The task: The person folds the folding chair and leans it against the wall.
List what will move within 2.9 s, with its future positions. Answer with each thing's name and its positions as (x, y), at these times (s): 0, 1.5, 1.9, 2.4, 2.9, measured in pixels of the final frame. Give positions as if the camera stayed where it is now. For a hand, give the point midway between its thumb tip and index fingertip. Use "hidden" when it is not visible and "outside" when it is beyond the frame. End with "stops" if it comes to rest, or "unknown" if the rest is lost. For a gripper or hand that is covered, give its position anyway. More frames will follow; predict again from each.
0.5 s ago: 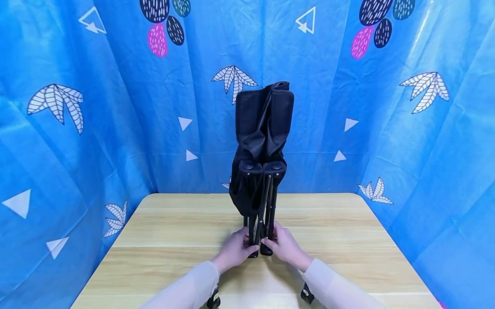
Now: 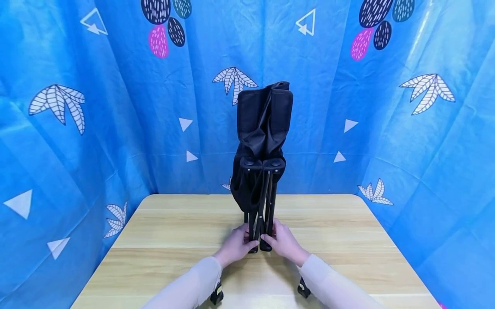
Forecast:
black folding chair: (261, 161) (260, 152) (259, 149) (259, 145) (259, 143)
left hand: (255, 238) (253, 222) (253, 216) (253, 211) (252, 208)
right hand: (261, 232) (260, 217) (260, 212) (260, 208) (260, 203)

